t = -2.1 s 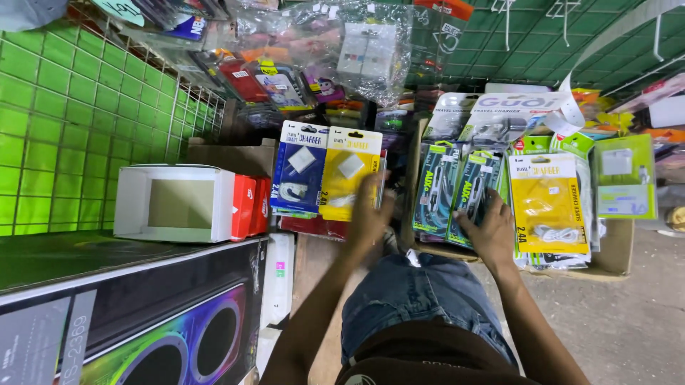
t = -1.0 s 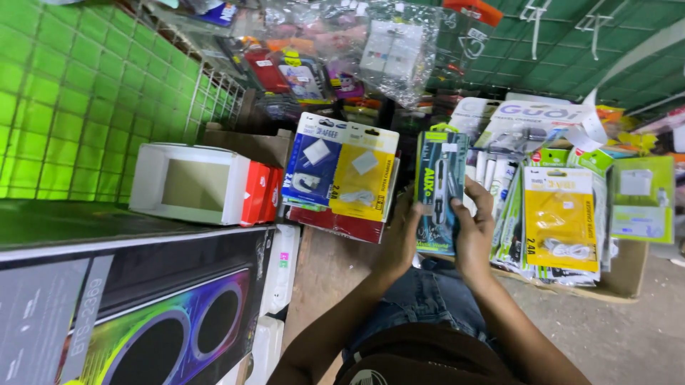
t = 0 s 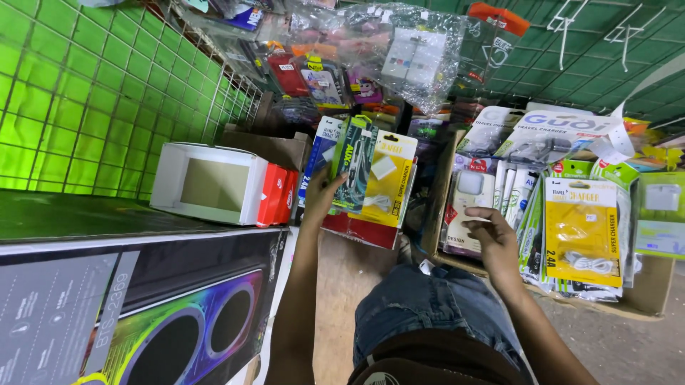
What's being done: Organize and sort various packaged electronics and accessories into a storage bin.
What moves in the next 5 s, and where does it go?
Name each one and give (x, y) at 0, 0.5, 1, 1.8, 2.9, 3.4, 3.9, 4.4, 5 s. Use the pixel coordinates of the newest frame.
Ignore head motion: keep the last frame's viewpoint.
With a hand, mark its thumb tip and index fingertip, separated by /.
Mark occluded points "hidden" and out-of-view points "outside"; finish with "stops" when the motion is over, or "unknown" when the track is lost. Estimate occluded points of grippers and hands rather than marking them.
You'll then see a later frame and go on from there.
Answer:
bunch of green AUX cable packs: (353, 164) (340, 161) (320, 161) (329, 149) (331, 144) stops
yellow 2.4A charger pack: (581, 231) (581, 231) (581, 231) (581, 231) (582, 230) (492, 201) (385, 166) (380, 167) (403, 171)
left hand: (346, 175)/(332, 162) (329, 173)/(325, 157) (305, 174)/(305, 160) (348, 176)/(304, 141) (353, 168)/(306, 141) (349, 172)/(307, 147) (346, 173)/(305, 145) (346, 173)/(306, 142) (361, 167)/(325, 143)
right hand: (475, 227)/(469, 213) (501, 225)/(496, 214) (493, 222)/(486, 214) (524, 222)/(517, 214) (590, 246)/(603, 246) (510, 221)/(515, 208) (401, 177)/(408, 171) (388, 176)/(397, 173) (486, 198)/(484, 193)

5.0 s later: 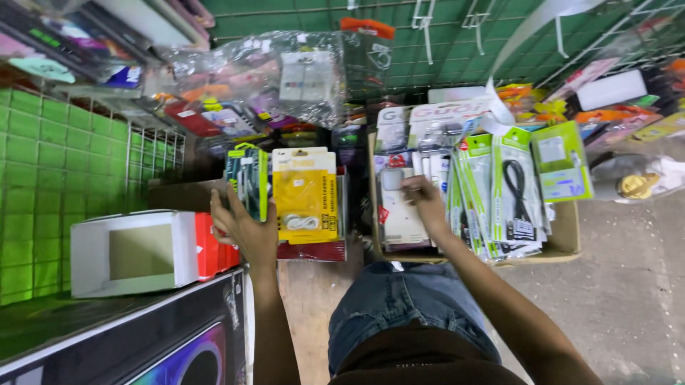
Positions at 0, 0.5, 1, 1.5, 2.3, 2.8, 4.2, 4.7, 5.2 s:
lime green charger box: (560, 161) (562, 154) (558, 160) (567, 158) (390, 194) (294, 181) (288, 154) stops
Gudi travel charger pack: (446, 124) (446, 124) (446, 124) (446, 124) (446, 124) (446, 124) (446, 124) (467, 112) (289, 171)
left hand: (274, 198)/(230, 186) (393, 194)/(371, 169) (454, 210)/(447, 188) (463, 216)/(457, 199) (434, 236)/(365, 191) (320, 208)/(264, 183) (419, 137)/(397, 108) (459, 134)/(455, 125) (250, 194)/(248, 191)
right hand: (407, 188)/(404, 185) (572, 170)/(604, 151) (607, 155)/(604, 155) (577, 166)/(593, 161) (418, 215)/(416, 189) (384, 213)/(380, 200) (532, 191)/(534, 181) (522, 179)/(519, 171) (362, 189)/(351, 166)

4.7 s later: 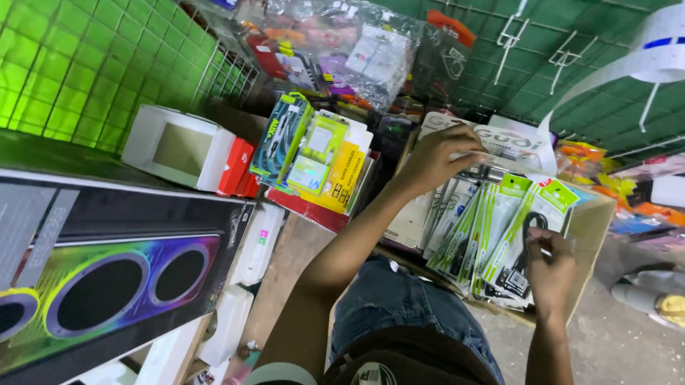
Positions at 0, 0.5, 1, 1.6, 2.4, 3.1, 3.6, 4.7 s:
Gudi travel charger pack: (503, 150) (322, 132) (289, 139) (291, 146) (291, 146) (291, 146) (291, 146) hidden
Gudi travel charger pack: hidden (500, 143) (500, 143) (500, 143) (497, 162) (318, 142) (288, 140) (286, 139)
Gudi travel charger pack: (436, 126) (436, 126) (436, 126) (436, 126) (436, 126) (436, 126) (436, 126) (432, 141)
left hand: (483, 164)/(483, 155) (283, 135)/(283, 134) (258, 138)/(254, 141) (259, 145)/(238, 141) (327, 170)/(326, 155) (312, 163)/(320, 159) (276, 147)/(283, 151) (335, 164)/(329, 149)
right hand: (532, 239)/(534, 231) (377, 176)/(379, 153) (332, 158)/(342, 145) (358, 159)/(368, 142) (508, 168)/(514, 159) (377, 168)/(390, 126) (337, 161)/(350, 138) (456, 144)/(465, 143)

